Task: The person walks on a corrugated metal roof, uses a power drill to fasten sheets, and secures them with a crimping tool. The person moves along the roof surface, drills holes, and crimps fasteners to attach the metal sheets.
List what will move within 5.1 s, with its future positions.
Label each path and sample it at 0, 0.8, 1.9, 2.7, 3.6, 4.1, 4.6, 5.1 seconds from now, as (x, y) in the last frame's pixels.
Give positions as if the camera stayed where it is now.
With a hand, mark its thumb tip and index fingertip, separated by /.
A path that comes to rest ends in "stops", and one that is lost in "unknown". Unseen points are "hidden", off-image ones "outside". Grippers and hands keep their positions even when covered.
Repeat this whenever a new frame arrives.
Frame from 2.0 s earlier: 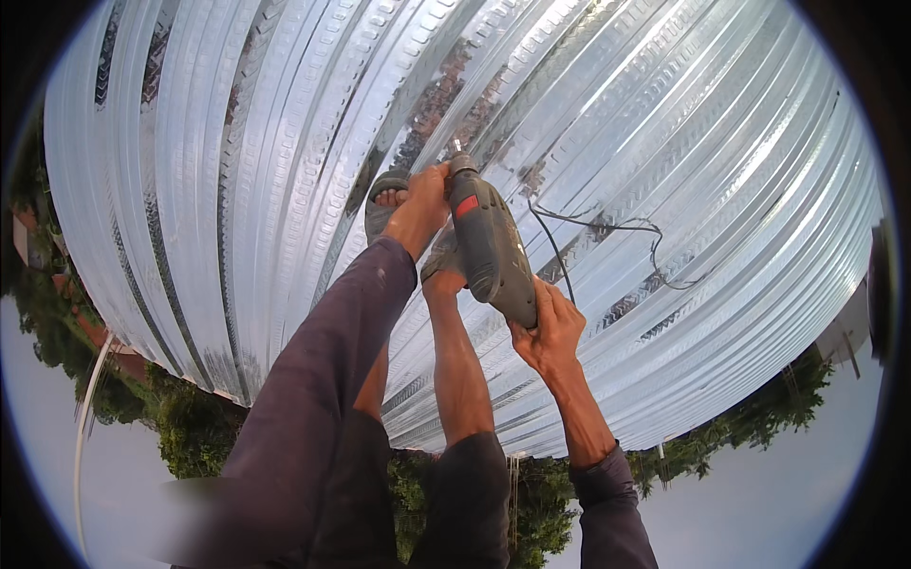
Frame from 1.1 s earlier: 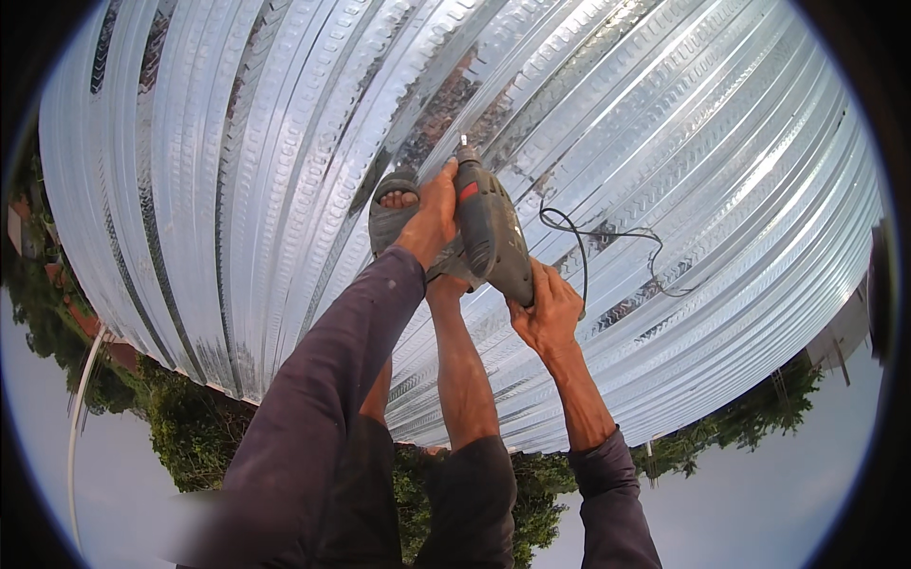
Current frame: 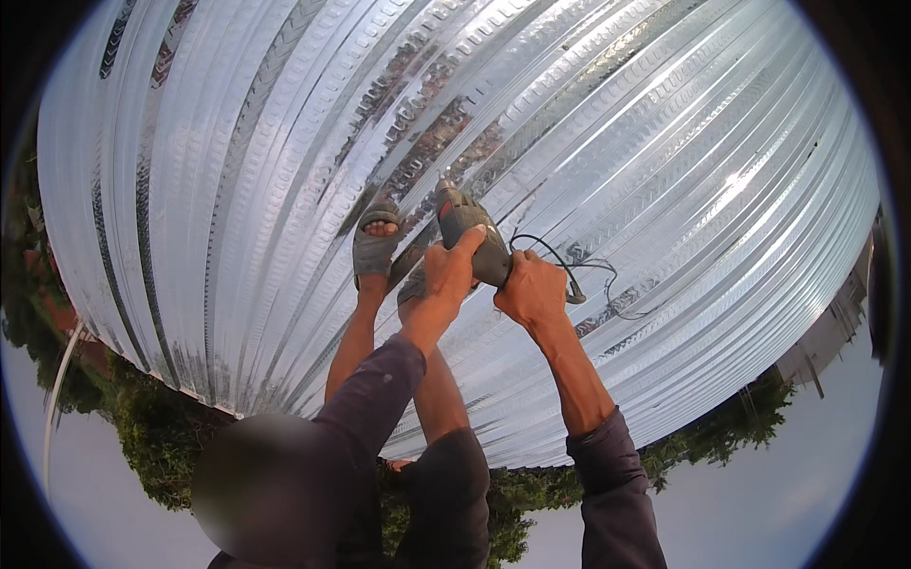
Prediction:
gray corded power drill: (474, 239) (458, 241) (386, 425) (381, 424) (369, 355) (371, 349) (361, 343) (364, 337)
left hand: (479, 225)/(479, 247) (432, 238)/(460, 246) (328, 328)/(332, 327) (339, 331)/(347, 334) (353, 284)/(363, 288) (355, 280)/(366, 285) (367, 346)/(360, 335) (367, 331)/(366, 326)
right hand: (511, 285)/(516, 270) (502, 262)/(503, 246) (409, 468)/(414, 449) (402, 462)/(404, 444) (386, 398)/(387, 376) (386, 393)/(388, 370) (387, 380)/(389, 369) (392, 364)/(392, 357)

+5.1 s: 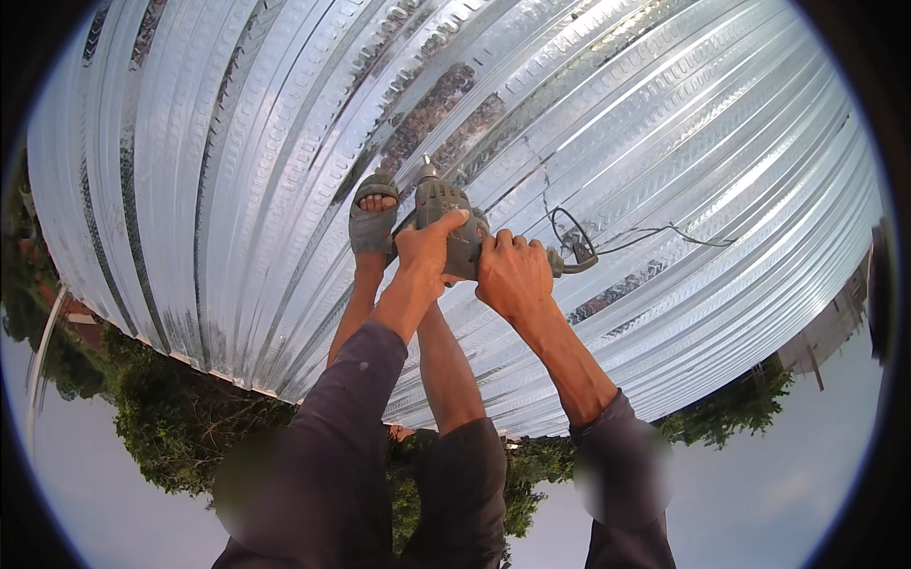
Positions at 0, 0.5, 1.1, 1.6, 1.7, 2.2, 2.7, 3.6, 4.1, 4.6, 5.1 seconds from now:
gray corded power drill: (451, 228) (454, 246) (571, 366) (546, 393) (544, 392) (627, 415) (759, 359) (825, 192) (813, 170) (792, 152) (800, 144)
left hand: (463, 212)/(448, 217) (432, 217)/(448, 214) (556, 340)/(518, 309) (488, 357)/(467, 333) (425, 342)/(411, 325) (287, 367)/(275, 345) (380, 324)/(355, 300) (732, 275)/(697, 261) (747, 295)/(713, 284) (785, 293)/(758, 287) unknown
right hand: (495, 269)/(496, 258) (480, 245)/(485, 234) (531, 389)/(559, 353) (487, 402)/(516, 373) (486, 400)/(513, 372) (547, 413)/(573, 385) (669, 378)/(680, 355) (782, 215)/(791, 203) (780, 193)/(784, 182) (754, 178)/(762, 164) (803, 215)/(797, 201)

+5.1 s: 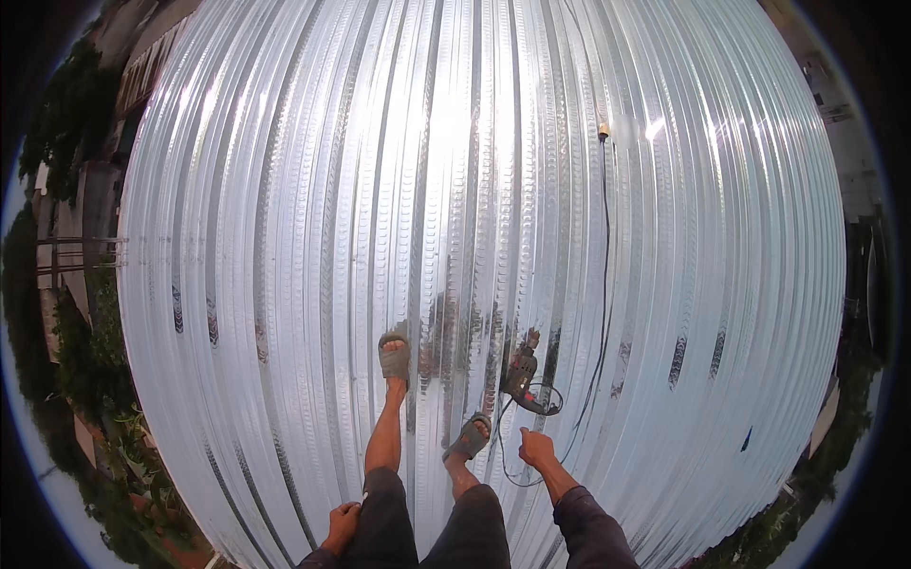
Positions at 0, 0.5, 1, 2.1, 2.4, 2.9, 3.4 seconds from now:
left hand: (358, 505)/(358, 504) (220, 197)/(233, 205) (171, 142)/(176, 154) outside outside outside outside
right hand: (525, 444)/(524, 433) (560, 369)/(583, 354) (616, 71)/(627, 80) outside outside outside unknown

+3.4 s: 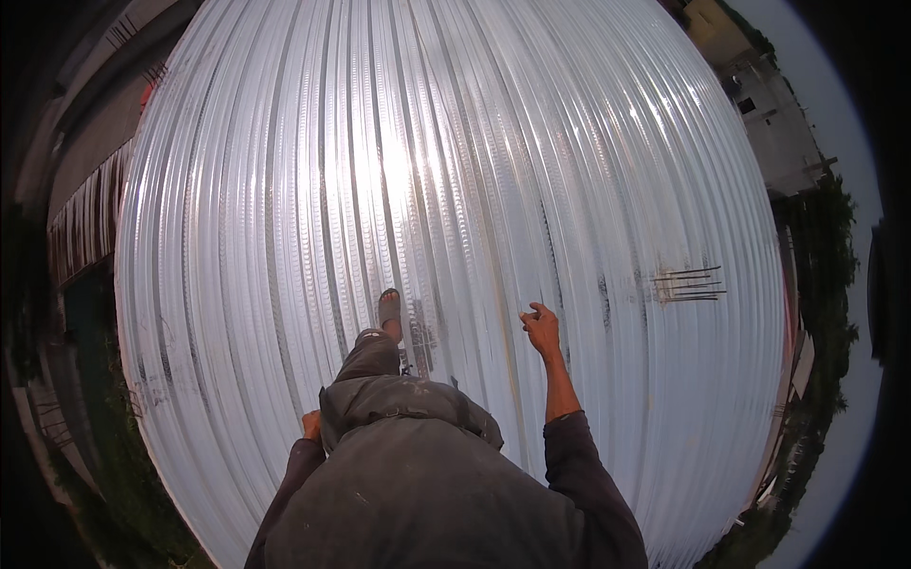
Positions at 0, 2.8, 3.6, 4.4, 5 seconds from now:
left hand: (321, 410)/(324, 413) outside outside outside outside
right hand: (522, 315)/(531, 305) outside outside outside outside

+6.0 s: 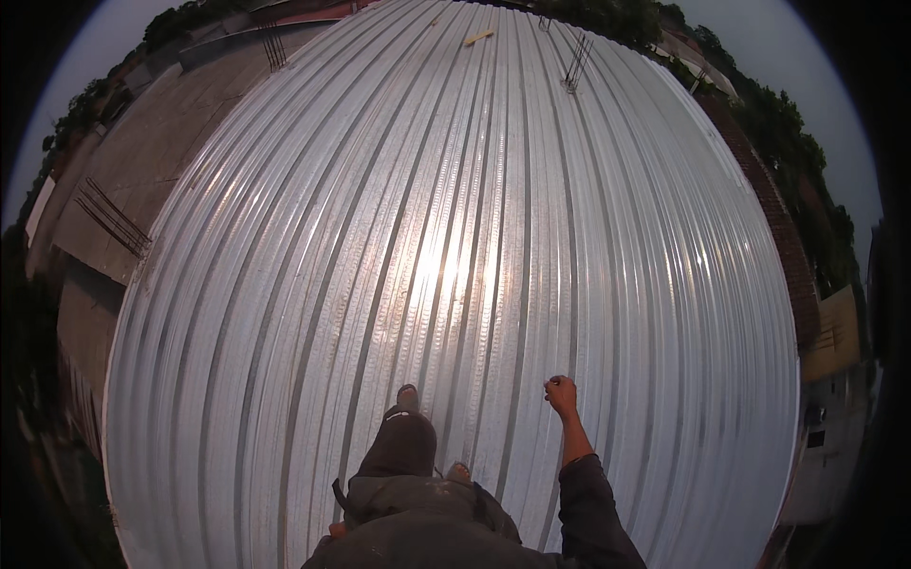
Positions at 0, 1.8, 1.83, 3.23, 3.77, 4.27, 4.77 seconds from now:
left hand: (350, 494)/(353, 498) (386, 39)/(386, 42) (384, 42)/(384, 45) (414, 20)/(415, 20) outside (432, 4)/(432, 5) outside
right hand: (546, 385)/(549, 384) (460, 68)/(461, 69) (457, 60)/(458, 62) (468, 10)/(469, 11) (467, 7)/(467, 8) outside outside

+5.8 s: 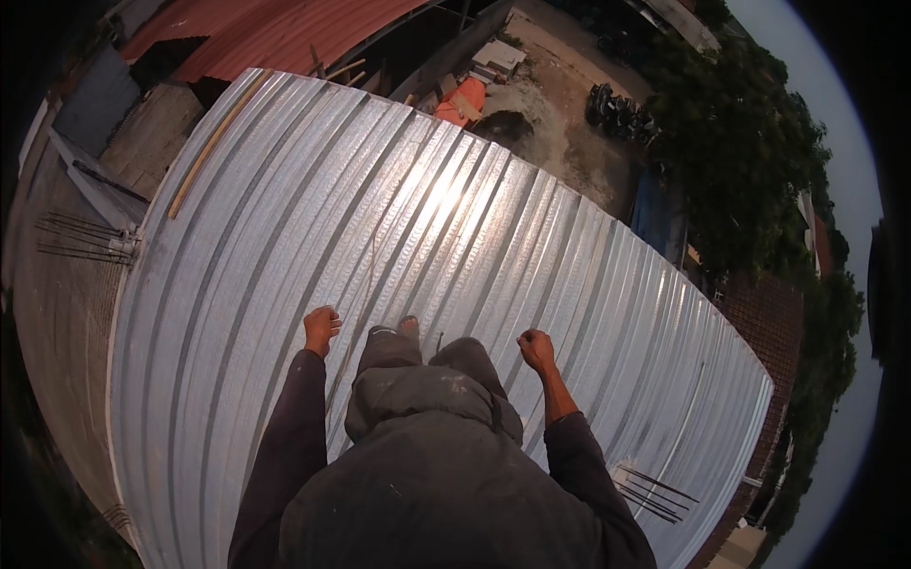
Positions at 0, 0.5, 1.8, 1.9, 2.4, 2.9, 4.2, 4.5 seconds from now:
off-white extension cable: (374, 249) (374, 249) (374, 249) (428, 134) (424, 130) (428, 129) (430, 138) (430, 138)
left hand: (330, 307)/(333, 309) (384, 188)/(386, 193) (435, 125)/(428, 128) (434, 127)/(428, 131) (428, 129)/(428, 132) (432, 125)/(431, 130) stops
right hand: (519, 338)/(522, 338) (557, 242)/(558, 249) (495, 133)/(496, 136) (491, 135)/(492, 139) (478, 127)/(478, 130) (439, 124)/(437, 121) stops

